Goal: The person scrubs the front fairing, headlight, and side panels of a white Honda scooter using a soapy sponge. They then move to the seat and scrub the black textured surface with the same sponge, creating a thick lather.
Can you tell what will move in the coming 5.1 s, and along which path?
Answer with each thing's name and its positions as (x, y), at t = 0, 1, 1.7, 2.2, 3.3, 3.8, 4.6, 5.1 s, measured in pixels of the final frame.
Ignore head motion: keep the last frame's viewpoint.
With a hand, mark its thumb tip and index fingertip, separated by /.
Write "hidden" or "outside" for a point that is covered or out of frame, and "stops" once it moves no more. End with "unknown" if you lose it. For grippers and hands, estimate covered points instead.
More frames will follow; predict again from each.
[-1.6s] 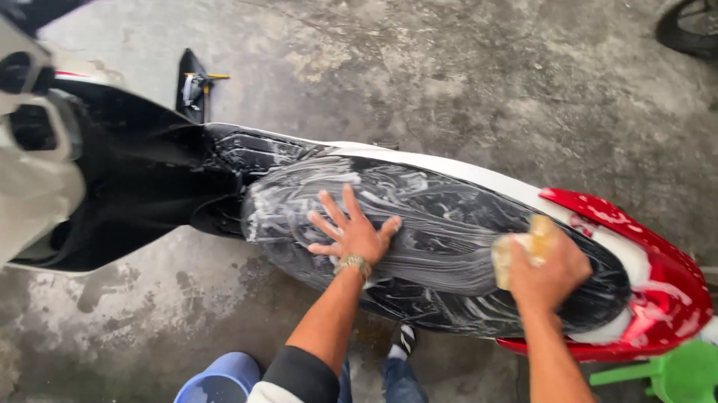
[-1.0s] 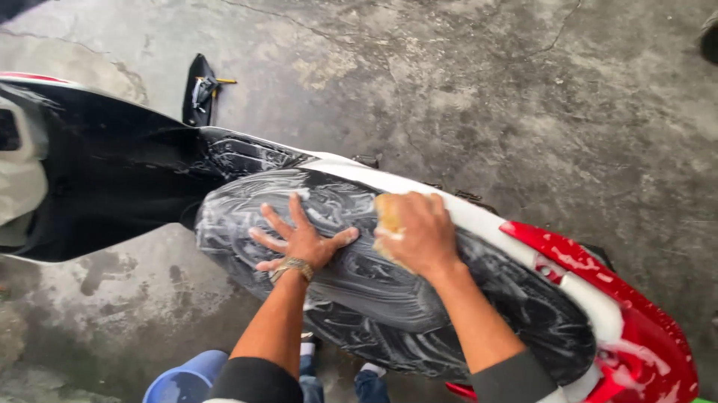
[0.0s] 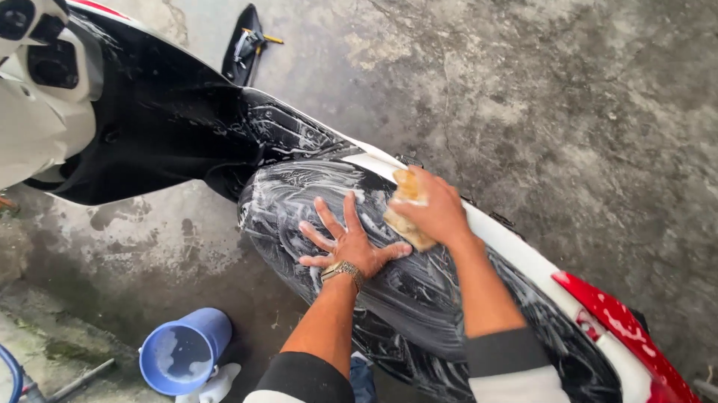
soapy yellow sponge: (408, 209) (546, 339) (558, 361) (535, 359) (508, 319) (497, 277) (425, 206) (385, 203)
left hand: (412, 252)/(348, 194) (410, 265)/(351, 193) (412, 264)/(354, 192) (415, 266)/(349, 190) (412, 262)/(351, 194) (415, 263)/(352, 194) (409, 261)/(349, 192) (398, 260)/(342, 190)
right hand: (395, 211)/(413, 171) (534, 319)/(587, 336) (547, 352)/(596, 370) (501, 346)/(566, 341) (506, 306)/(546, 296) (488, 254)/(516, 251) (412, 191)/(437, 177) (379, 199)/(397, 176)

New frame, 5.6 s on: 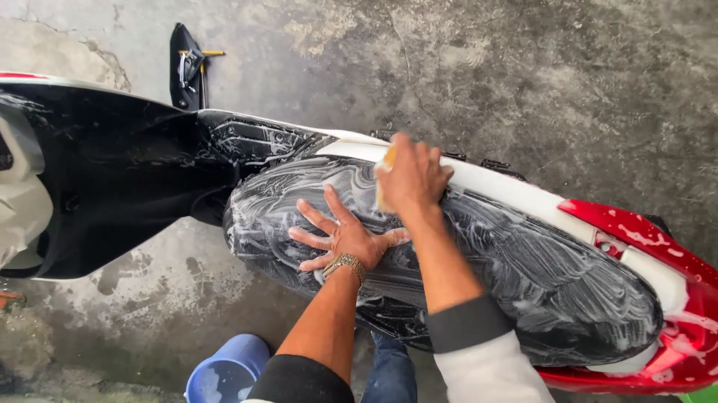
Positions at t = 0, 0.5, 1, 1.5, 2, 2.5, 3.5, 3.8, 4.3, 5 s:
soapy yellow sponge: (388, 177) (369, 200) (377, 174) (412, 193) (468, 197) (468, 218) (598, 285) (621, 300) (616, 287) (515, 251)
left hand: (398, 242)/(321, 188) (387, 243)/(323, 189) (392, 239)/(322, 188) (403, 240)/(319, 190) (408, 239)/(322, 187) (410, 237)/(323, 187) (416, 230)/(324, 189) (416, 231)/(324, 188) (413, 234)/(324, 185) (408, 237)/(325, 184)
right hand: (375, 179)/(391, 144) (361, 198)/(372, 161) (366, 176)/(380, 144) (403, 194)/(421, 159) (454, 197)/(479, 165) (466, 212)/(494, 182) (603, 278)/(650, 271) (623, 287)/(673, 289) (611, 268)/(659, 270) (513, 235)/(546, 221)

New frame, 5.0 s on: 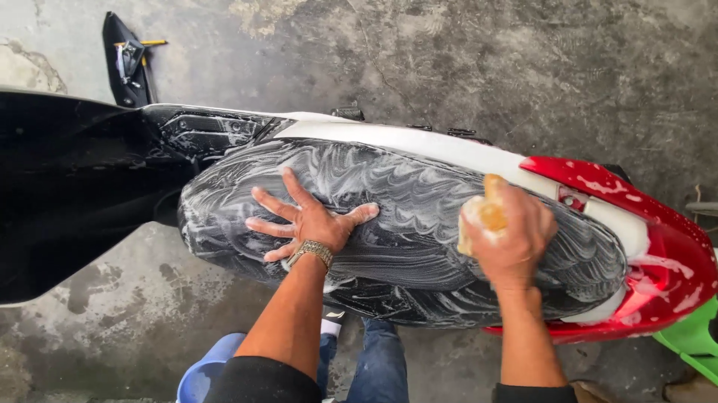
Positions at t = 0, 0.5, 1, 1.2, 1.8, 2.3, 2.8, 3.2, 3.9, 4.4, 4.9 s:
soapy yellow sponge: (482, 216) (424, 186) (324, 153) (305, 143) (211, 197) (204, 208) (231, 184) (276, 134) (326, 159) (329, 174) (356, 157)
left hand: (375, 215)/(282, 169) (375, 210)/(288, 169) (363, 211)/(281, 171) (356, 209)/(279, 173) (335, 203)/(299, 185) (338, 197)/(309, 181) (341, 209)/(291, 180) (348, 216)/(281, 173) (356, 210)/(275, 174) (361, 213)/(278, 173) (356, 210)/(278, 172)
right hand: (480, 200)/(509, 182) (411, 179)/(427, 151) (310, 160)/(314, 123) (287, 154)/(292, 120) (205, 212)/(182, 175) (197, 223)/(167, 193) (219, 195)/(205, 160) (264, 150)/(262, 117) (316, 167)/(307, 127) (328, 182)/(316, 138) (346, 170)/(349, 130)

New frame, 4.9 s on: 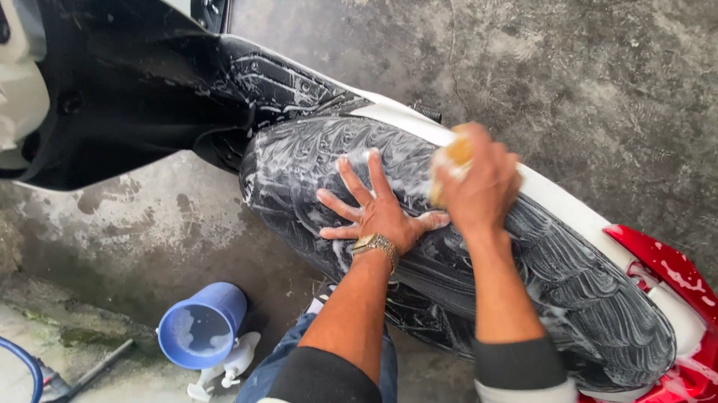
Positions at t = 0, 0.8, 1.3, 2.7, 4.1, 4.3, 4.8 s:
soapy yellow sponge: (451, 166) (498, 197) (585, 216) (616, 278) (647, 338) (653, 341) (678, 350)
left hand: (437, 219)/(370, 153) (447, 222)/(378, 150) (453, 219)/(381, 153) (462, 220)/(386, 155) stops
right hand: (434, 174)/(458, 136) (482, 190)/(515, 167) (553, 203)/(589, 190) (605, 270)/(661, 266) (659, 332)/(699, 339) (642, 332)/(710, 348) (661, 331)/outside

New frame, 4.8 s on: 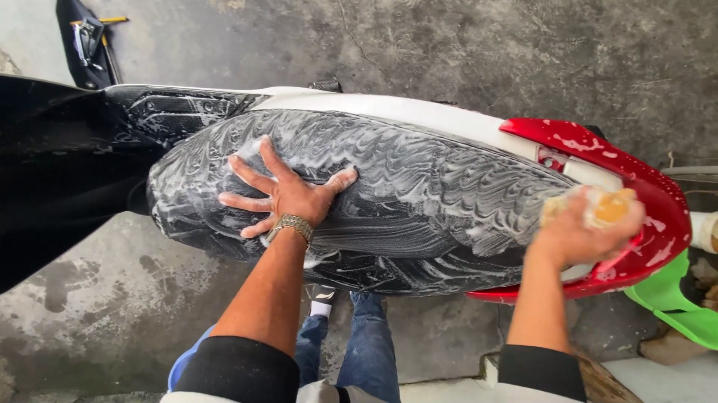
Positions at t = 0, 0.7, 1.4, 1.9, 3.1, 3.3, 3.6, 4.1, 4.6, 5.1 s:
soapy yellow sponge: (590, 209) (485, 194) (385, 170) (342, 167) (181, 176) (176, 187) (193, 181) (195, 162) (213, 188) (188, 236)
left hand: (355, 173)/(264, 143) (355, 178)/(270, 143) (347, 179)/(284, 137) (304, 154)/(286, 142) (213, 170)/(181, 164) (207, 183)/(180, 172) (216, 190)/(192, 168) (221, 166)/(202, 153) (244, 199)/(209, 177) (214, 217)/(169, 227)
right hand: (574, 199)/(621, 189) (477, 187)/(519, 172) (376, 160)/(387, 126) (344, 183)/(356, 133) (278, 172)/(291, 142) (277, 168)/(289, 139) (277, 166)/(289, 138) (281, 165)/(293, 136) (278, 168)/(291, 136) (278, 164)/(286, 138)

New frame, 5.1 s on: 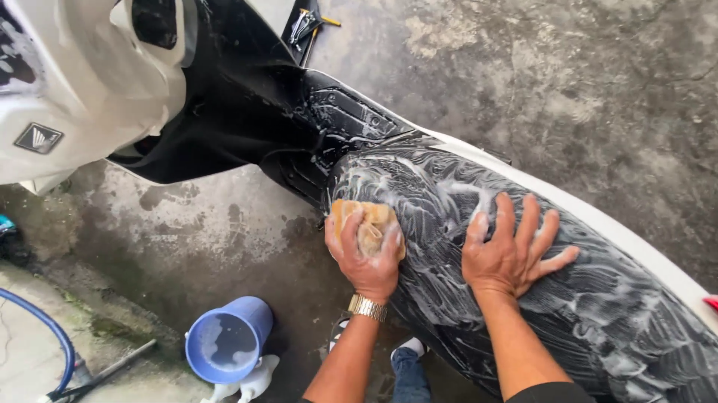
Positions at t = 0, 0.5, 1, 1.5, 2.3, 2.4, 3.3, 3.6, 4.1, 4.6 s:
soapy yellow sponge: (367, 227) (347, 239) (372, 235) (383, 167) (381, 192) (372, 178) (408, 185) (402, 184) (374, 196) (347, 186)
left hand: (397, 224)/(357, 212) (353, 244)/(328, 237) (392, 237)/(364, 222) (403, 187)/(391, 158) (402, 203)/(382, 173) (393, 176)/(371, 161) (419, 194)/(406, 165) (415, 183)/(398, 162) (385, 197)/(365, 176) (364, 185)/(339, 176)

